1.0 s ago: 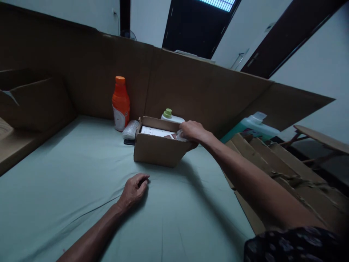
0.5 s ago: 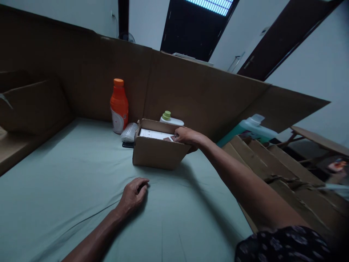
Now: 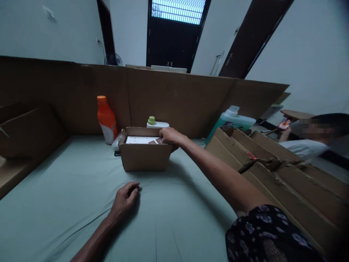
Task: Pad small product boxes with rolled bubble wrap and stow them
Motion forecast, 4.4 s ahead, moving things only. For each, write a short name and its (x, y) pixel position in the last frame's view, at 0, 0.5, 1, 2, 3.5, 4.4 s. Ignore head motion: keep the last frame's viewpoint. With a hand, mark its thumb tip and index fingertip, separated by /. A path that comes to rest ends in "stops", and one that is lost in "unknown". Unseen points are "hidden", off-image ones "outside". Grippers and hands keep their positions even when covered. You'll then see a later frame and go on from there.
small cardboard box with white product: (146, 151) (146, 150) (160, 166) (211, 160) (214, 152) (214, 152)
small cardboard box with red and white pouch: (27, 131) (27, 131) (27, 131) (27, 131) (27, 131) (58, 186)
left hand: (137, 188)/(140, 185) (129, 162)/(122, 149) (138, 184)/(133, 167) (193, 181)/(190, 164) (30, 135)/(5, 122) outside
right hand: (162, 141)/(161, 139) (170, 160)/(169, 150) (181, 175)/(181, 170) (213, 196)/(218, 182) (144, 202)/(137, 189) (145, 195)/(141, 189)

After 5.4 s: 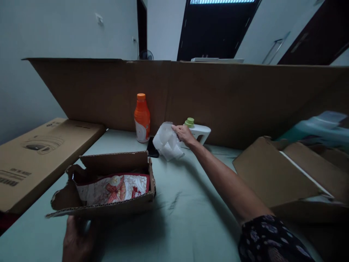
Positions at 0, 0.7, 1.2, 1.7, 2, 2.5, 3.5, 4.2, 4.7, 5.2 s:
small cardboard box with red and white pouch: hidden (103, 187) (105, 189) (108, 188) (109, 187) (118, 187) (180, 162) stops
bubble wrap strip: (165, 140) (160, 175) (160, 175) (160, 175) (206, 202) (214, 204) (224, 199) (166, 239) (160, 261) (142, 257)
bubble wrap strip: (172, 148) (204, 193) (204, 193) (184, 184) (253, 218) outside stops
right hand: (171, 123)/(176, 134) (220, 173)/(222, 177) (183, 167)/(180, 168) (161, 170)/(162, 171) (224, 191)/(225, 193) (150, 214)/(149, 187) (221, 205)/(214, 182) (194, 223)/(188, 221) (180, 216)/(168, 207) (176, 223)/(177, 226)

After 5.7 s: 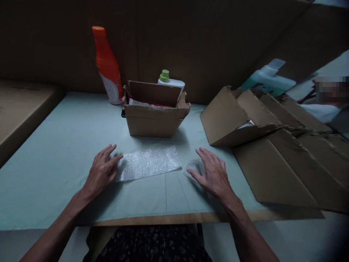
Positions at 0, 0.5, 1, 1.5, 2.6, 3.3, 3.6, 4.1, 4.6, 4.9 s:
bubble wrap strip: (148, 163) (148, 166) (148, 166) (128, 165) (112, 176) (110, 176) (118, 187) (111, 185) (110, 186) (109, 182)
bubble wrap strip: (197, 170) (174, 189) (151, 186) (136, 165) (117, 173) (115, 172) (124, 180) (120, 179) (121, 182) (118, 178)
left hand: (114, 163)/(123, 157) (175, 204)/(156, 161) (120, 178)/(122, 176) (100, 169)/(99, 159) (136, 191)/(139, 186) (145, 191)/(140, 178) (138, 199)/(140, 191) (126, 187)/(125, 176) (126, 188)/(123, 174) (123, 179)/(116, 168)
right hand: (190, 166)/(193, 151) (190, 180)/(182, 179) (175, 170)/(173, 169) (145, 155)/(143, 148) (138, 161)/(133, 151) (151, 174)/(144, 176) (148, 188)/(140, 189) (146, 185)/(137, 181) (139, 180)/(132, 173) (138, 185)/(129, 176)

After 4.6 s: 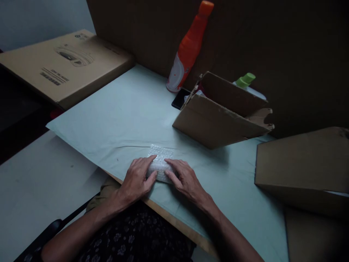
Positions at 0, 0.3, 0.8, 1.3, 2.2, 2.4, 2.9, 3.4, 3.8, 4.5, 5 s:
small cardboard box with red and white pouch: (220, 113) (220, 113) (220, 113) (220, 113) (220, 113) (224, 114) (223, 117) (224, 115) (226, 115) (228, 113) (234, 114)
bubble wrap strip: (160, 164) (157, 160) (165, 171) (192, 182) (237, 167) (333, 116) (232, 108) (215, 109) (212, 117) (210, 117) (237, 112)
bubble wrap strip: (160, 164) (157, 160) (165, 172) (193, 182) (240, 167) outside (235, 106) (216, 109) (213, 116) (210, 117) (237, 112)
left hand: (155, 170)/(157, 157) (154, 161)/(152, 148) (163, 171)/(156, 150) (189, 179)/(189, 154) (207, 158)/(215, 137) (215, 113)/(232, 100) (204, 120)/(213, 121) (205, 119)/(212, 121) (206, 119)/(212, 120) (207, 117)/(212, 119) (205, 108)/(215, 86)
right hand: (167, 171)/(164, 161) (163, 174)/(159, 162) (170, 183)/(169, 168) (196, 176)/(194, 172) (236, 168)/(228, 160) (342, 121)/(340, 105) (244, 111)/(229, 107) (221, 117)/(213, 111) (224, 124)/(219, 119) (218, 124)/(209, 123) (279, 112)/(271, 109)

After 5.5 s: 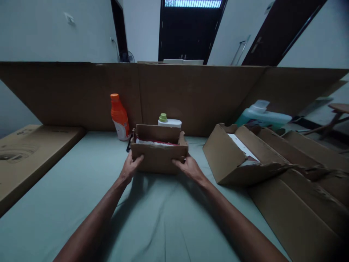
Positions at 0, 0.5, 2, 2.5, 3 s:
small cardboard box with red and white pouch: (158, 151) (146, 180) (283, 224) stops
bubble wrap strip: (151, 146) (151, 146) (151, 146) (151, 146) (279, 186)
bubble wrap strip: (151, 146) (151, 146) (151, 146) (151, 146) (279, 186)
left hand: (146, 153)/(143, 146) (123, 194)/(121, 182) (222, 245)/(226, 228) (216, 249)/(221, 235) (222, 249)/(204, 199)
right hand: (175, 160)/(176, 151) (169, 196)/(170, 177) unknown

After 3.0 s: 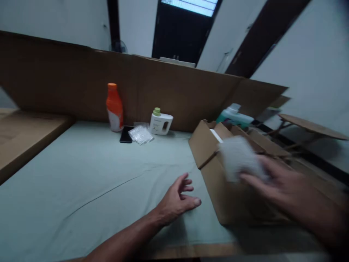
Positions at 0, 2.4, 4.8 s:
bubble wrap strip: (240, 159) (134, 136) (134, 136)
bubble wrap strip: (240, 159) (121, 148) (121, 148)
small bubble wrap roll: hidden (215, 149) (146, 133)
left hand: (202, 203)/(190, 176) (176, 171)/(170, 168) (214, 184)/(205, 182)
right hand: (239, 175)/(235, 166) (227, 147)/(226, 151) unknown

